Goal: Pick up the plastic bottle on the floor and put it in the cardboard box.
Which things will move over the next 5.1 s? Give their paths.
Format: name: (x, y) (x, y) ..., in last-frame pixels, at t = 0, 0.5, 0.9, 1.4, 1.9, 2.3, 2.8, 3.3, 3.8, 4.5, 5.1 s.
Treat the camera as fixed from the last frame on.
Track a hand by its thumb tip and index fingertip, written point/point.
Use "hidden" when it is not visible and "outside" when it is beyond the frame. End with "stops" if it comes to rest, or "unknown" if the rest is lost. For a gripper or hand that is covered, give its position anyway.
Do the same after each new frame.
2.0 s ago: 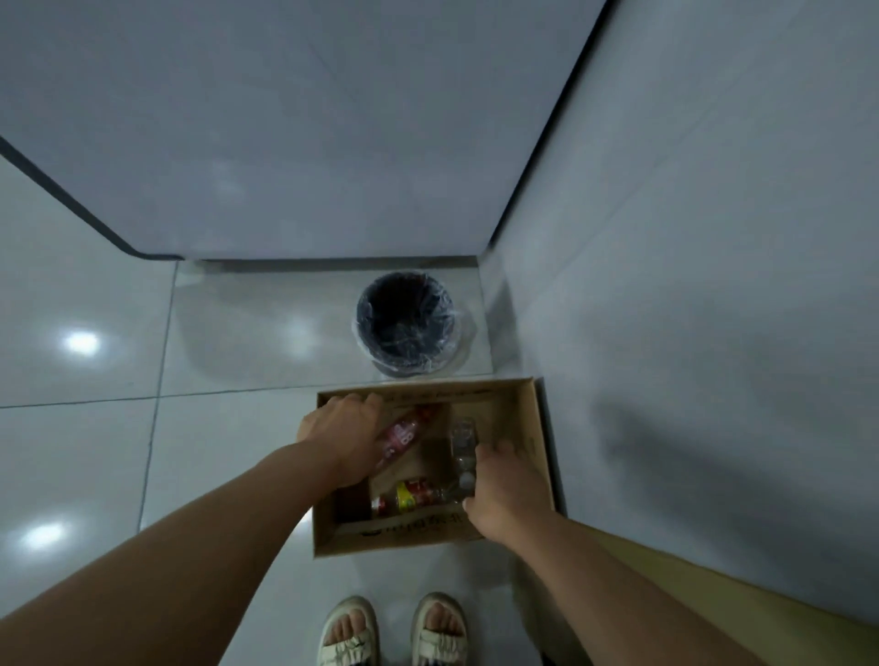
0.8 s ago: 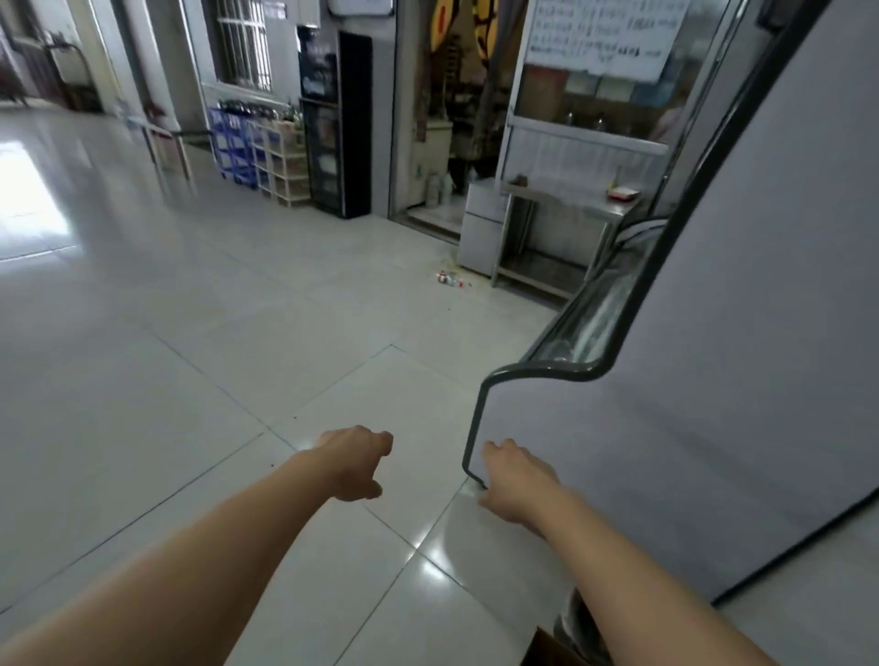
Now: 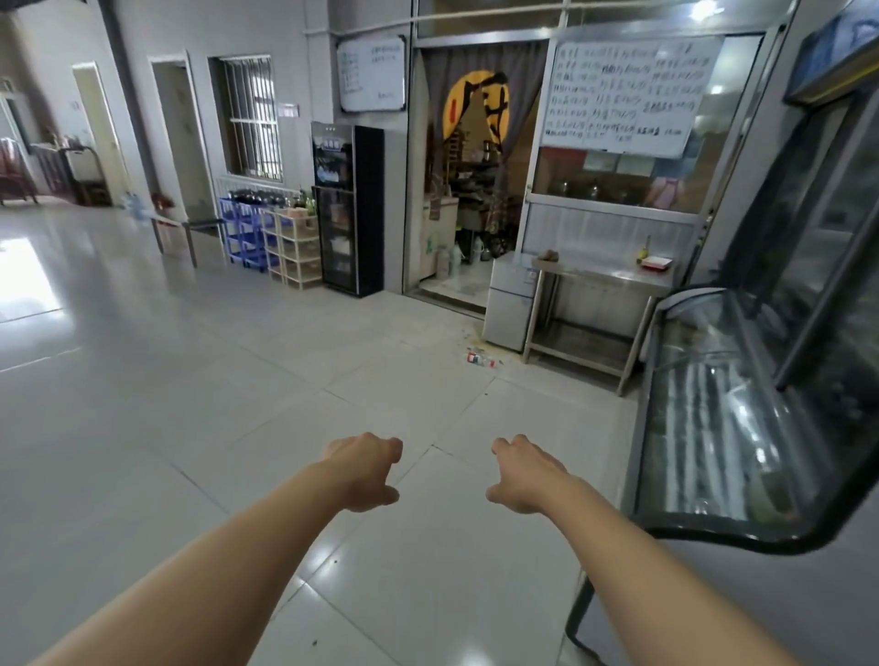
clear plastic bottle with white cap: hidden hidden hidden (482, 357) (482, 357) (482, 357) (482, 357) (482, 357) (482, 357) (483, 357) (484, 328)
plastic bottle with red label and red cap: (481, 361) (481, 361) (481, 361) (481, 361) (481, 361) (481, 361) (481, 361) (481, 361) (481, 361) (477, 363) (484, 337)
left hand: (400, 485)/(396, 448) (376, 365)/(376, 348) (381, 310)/(384, 300) (414, 277)/(416, 271) (429, 260)/(431, 257) (444, 256)/(447, 256) (464, 264)/(467, 265) (472, 282)/(474, 284) (474, 323)/(476, 323) (477, 354)/(480, 351) (479, 325)/(481, 323)
right hand: (489, 483)/(497, 449) (435, 367)/(444, 353) (435, 312)/(446, 302) (450, 283)/(457, 278) (457, 264)/(464, 261) (468, 261)/(476, 260) (483, 271)/(488, 272) (482, 290)/(489, 293) (481, 331)/(487, 332) (477, 365)/(483, 362) (483, 336)/(491, 336)

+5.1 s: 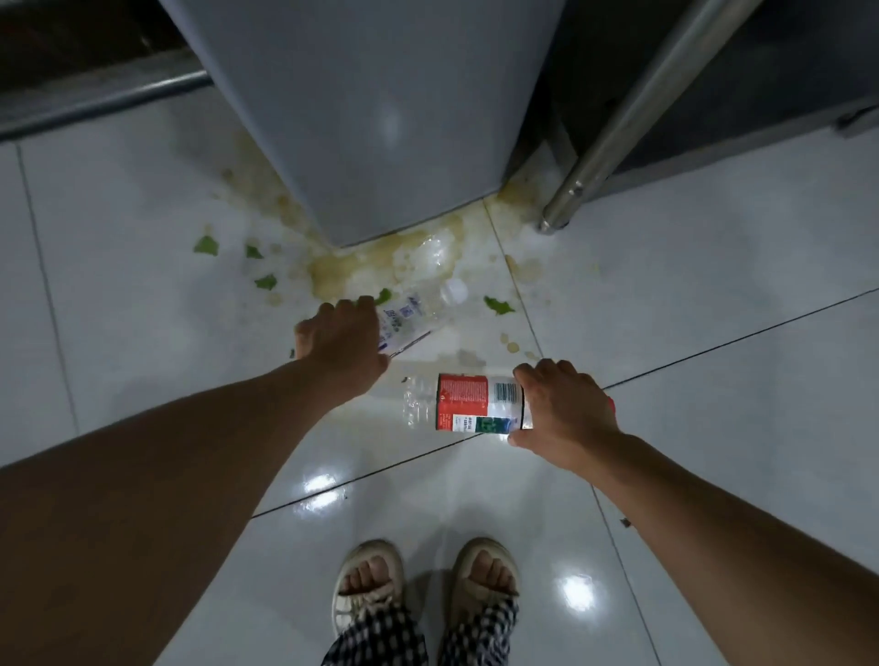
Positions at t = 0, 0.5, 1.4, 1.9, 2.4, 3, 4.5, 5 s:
clear plastic bottle with white cap: (404, 316) outside hidden hidden hidden hidden hidden hidden
plastic bottle with red label and red cap: (494, 404) outside hidden hidden hidden hidden hidden hidden
left hand: (388, 348)/(362, 306) (408, 71)/outside unknown
right hand: (502, 429)/(513, 367) outside unknown

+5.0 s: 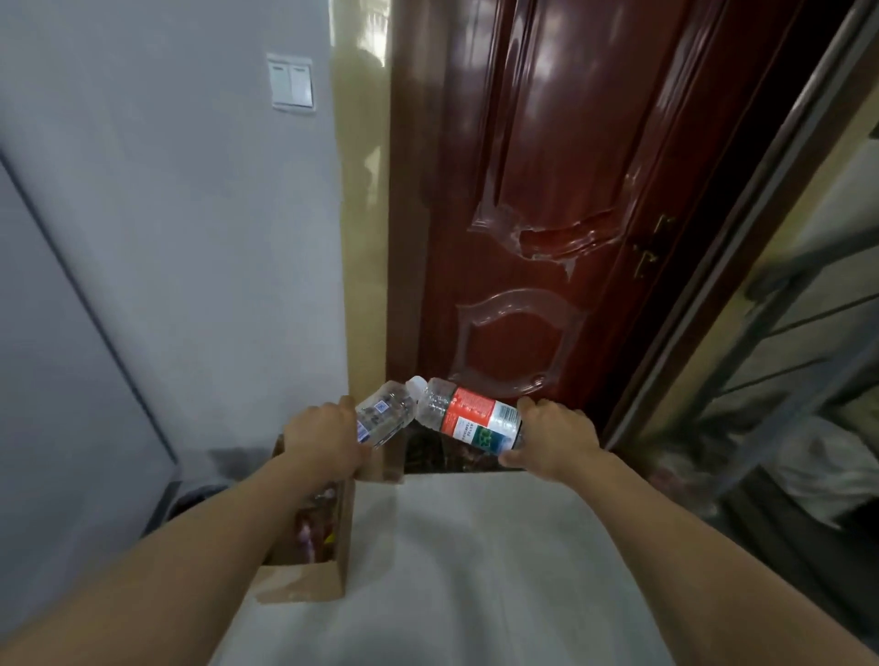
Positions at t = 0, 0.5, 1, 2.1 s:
clear plastic bottle with white cap: (385, 411) (349, 356) (292, 406) (294, 520)
plastic bottle with red label and red cap: (485, 420) (420, 334) (344, 359) (302, 485)
left hand: (371, 441)/(348, 410) (352, 372)/(319, 362) (305, 421)/(270, 428) (306, 518)/(292, 537)
right hand: (497, 454)/(521, 408) (436, 349)/(438, 323) (362, 367)/(356, 345) (313, 487)/(308, 472)

